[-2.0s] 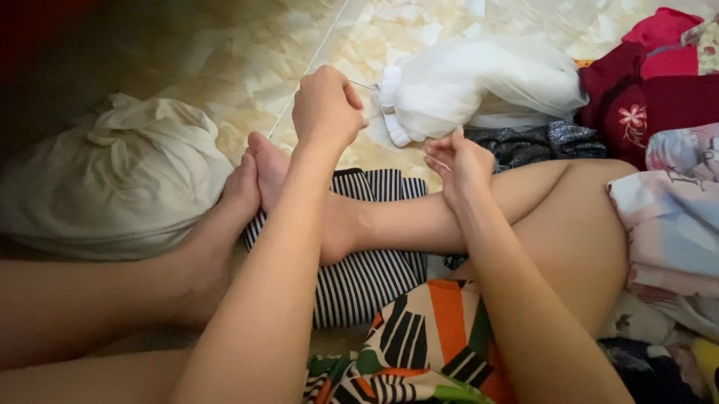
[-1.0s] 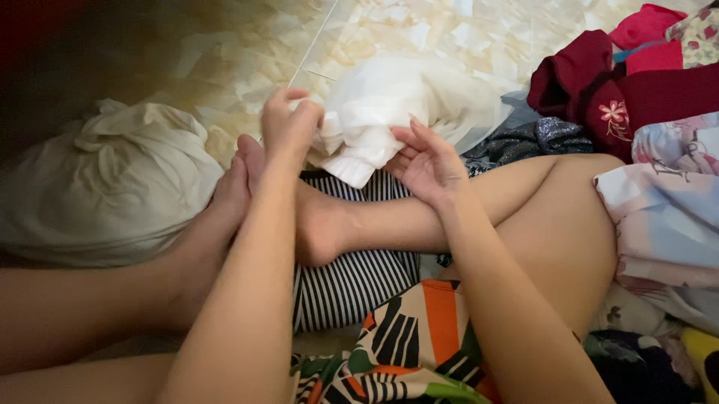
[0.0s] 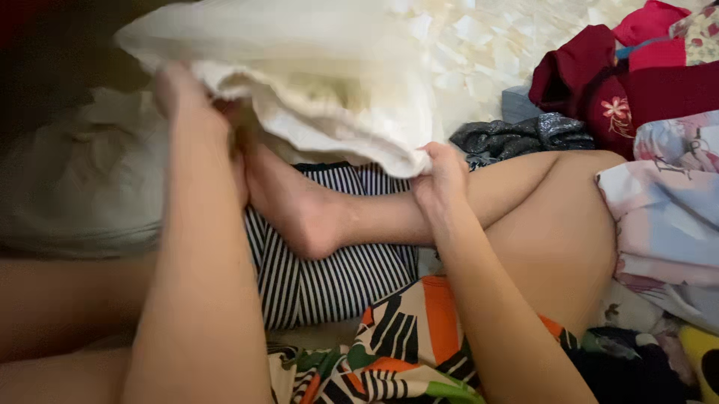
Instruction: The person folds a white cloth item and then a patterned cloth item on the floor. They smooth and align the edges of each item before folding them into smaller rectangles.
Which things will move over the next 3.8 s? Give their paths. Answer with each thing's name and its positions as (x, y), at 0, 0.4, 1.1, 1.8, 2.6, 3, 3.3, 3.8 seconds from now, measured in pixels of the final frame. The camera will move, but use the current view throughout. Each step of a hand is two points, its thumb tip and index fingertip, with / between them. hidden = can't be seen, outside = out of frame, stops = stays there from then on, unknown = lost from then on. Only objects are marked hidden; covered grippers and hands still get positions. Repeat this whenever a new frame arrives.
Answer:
white tulle skirt: (303, 73) (344, 112) (382, 27) (339, 78) (352, 78) (351, 82) stops
left hand: (178, 70)/(195, 64) (282, 105)/(294, 121) (236, 7)/(254, 21) (300, 121)/(253, 103) (317, 99)/(306, 129) (346, 99)/(329, 122) (398, 166)/(379, 139) (406, 126)/(381, 130)
right hand: (418, 159)/(433, 155) (437, 136)/(415, 120) (480, 48)/(456, 41) (394, 145)/(409, 151) (474, 109)/(485, 150) (490, 112)/(455, 126) (501, 113)/(474, 124) (500, 113)/(467, 130)

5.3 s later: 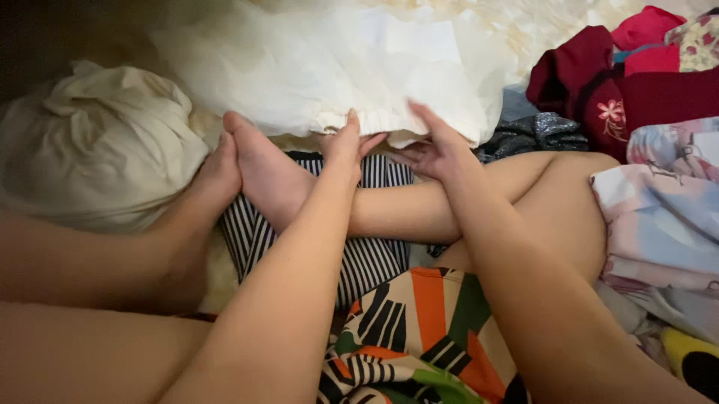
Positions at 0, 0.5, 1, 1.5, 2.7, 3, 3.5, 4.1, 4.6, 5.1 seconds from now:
white tulle skirt: (348, 73) (352, 72) (356, 73) (356, 73) (326, 68) (327, 67) (332, 65) (334, 66) (333, 63) (347, 72)
left hand: (353, 113)/(339, 125) (354, 112)/(358, 126) (362, 113)/(349, 129) (367, 104)/(346, 128) (363, 131)/(368, 115) (355, 126)/(364, 125) (345, 91)/(368, 116) (349, 102)/(348, 114) (348, 96)/(358, 116) (380, 105)/(395, 140)
right hand: (414, 105)/(413, 137) (411, 99)/(409, 116) (418, 100)/(413, 112) (440, 114)/(450, 127) (389, 136)/(364, 94) (384, 123)/(360, 101) (385, 128)/(367, 113) (394, 130)/(433, 83) (407, 91)/(405, 99) (461, 88)/(435, 121)

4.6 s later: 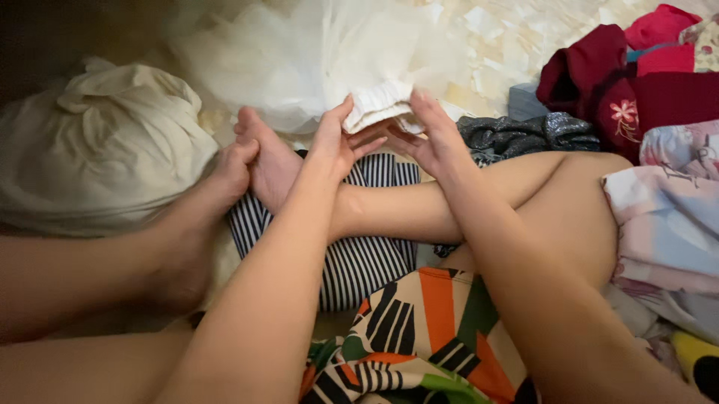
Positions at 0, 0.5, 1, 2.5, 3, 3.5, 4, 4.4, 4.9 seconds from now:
white tulle skirt: (339, 62) (354, 71) (357, 82) stops
left hand: (354, 95)/(363, 115) (386, 104)/(401, 139) (422, 135)/(406, 170) (407, 111)/(375, 139) (424, 130)/(382, 145) (417, 135)/(380, 145) (415, 131)/(376, 140) stops
right hand: (414, 90)/(412, 98) (469, 87)/(441, 120) (423, 97)/(404, 107) (413, 113)/(411, 115) (420, 114)/(424, 128) (411, 117)/(418, 125) (408, 113)/(416, 119) (412, 114)/(417, 116) (412, 111)/(415, 113)

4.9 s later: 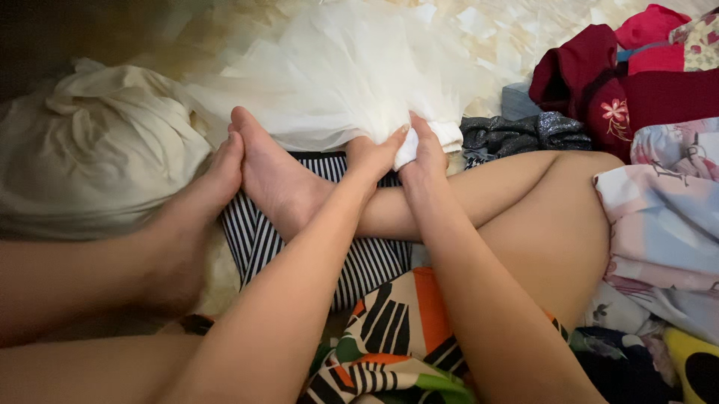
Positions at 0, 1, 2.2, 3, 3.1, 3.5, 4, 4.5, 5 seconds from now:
white tulle skirt: (355, 82) (342, 73) (388, 26) (366, 80) (373, 83) (361, 84) (353, 109) (361, 126) (362, 132)
left hand: (412, 131)/(371, 140) (356, 118)/(329, 126) (327, 35)/(322, 37) (396, 107)/(365, 128) (388, 80)/(372, 103) (295, 66)/(271, 39) (336, 131)/(345, 94) (345, 93)/(320, 93) (320, 107)/(329, 71)
right hand: (408, 113)/(411, 114) (397, 108)/(390, 116) unknown

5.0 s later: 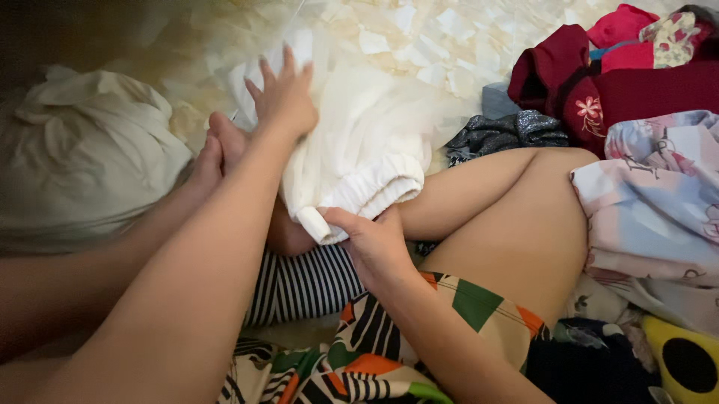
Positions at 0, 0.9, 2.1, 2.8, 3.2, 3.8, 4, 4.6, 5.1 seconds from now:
white tulle skirt: (343, 132) (347, 144) (326, 145) (326, 139) (343, 84) (326, 95) (314, 91) (315, 105) (325, 108)
left hand: (301, 109)/(308, 72) (344, 122)/(326, 113) (322, 127)/(325, 125) (283, 160)/(306, 138) (282, 76)/(264, 100) (286, 84)/(270, 108) (281, 84)/(264, 109) (287, 94)/(262, 113) (292, 111)/(253, 119)
right hand: (319, 214)/(352, 176) (405, 108)/(401, 134) (338, 134)/(325, 123) (350, 169)/(347, 132) (375, 105)/(376, 110) (372, 79)/(400, 92) (332, 74)/(335, 27) (276, 98)/(285, 78) (298, 102)/(303, 84)

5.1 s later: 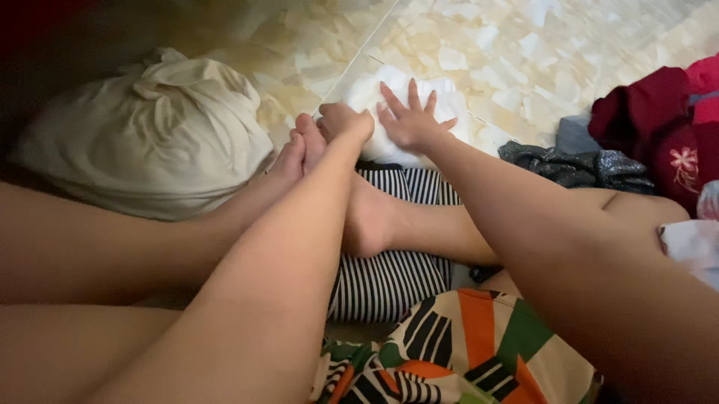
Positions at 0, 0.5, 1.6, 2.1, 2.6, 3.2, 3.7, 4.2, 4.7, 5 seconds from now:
white tulle skirt: (402, 118) (425, 126) (429, 112) (434, 113) (434, 110) stops
left hand: (369, 116)/(330, 118) (408, 131)/(371, 130) (409, 122)/(367, 123) (398, 104)/(362, 119) (409, 114)/(364, 119) (408, 121)/(366, 122) (407, 118)/(365, 121) (409, 119)/(368, 123) (400, 120)/(357, 118) (400, 112)/(367, 112)
right hand: (382, 109)/(387, 92) (409, 114)/(412, 96) (457, 130)/(480, 101) (464, 135)/(478, 149) (462, 135)/(464, 149) (458, 136)/(464, 154) (454, 135)/(463, 155) (453, 136)/(465, 153) stops

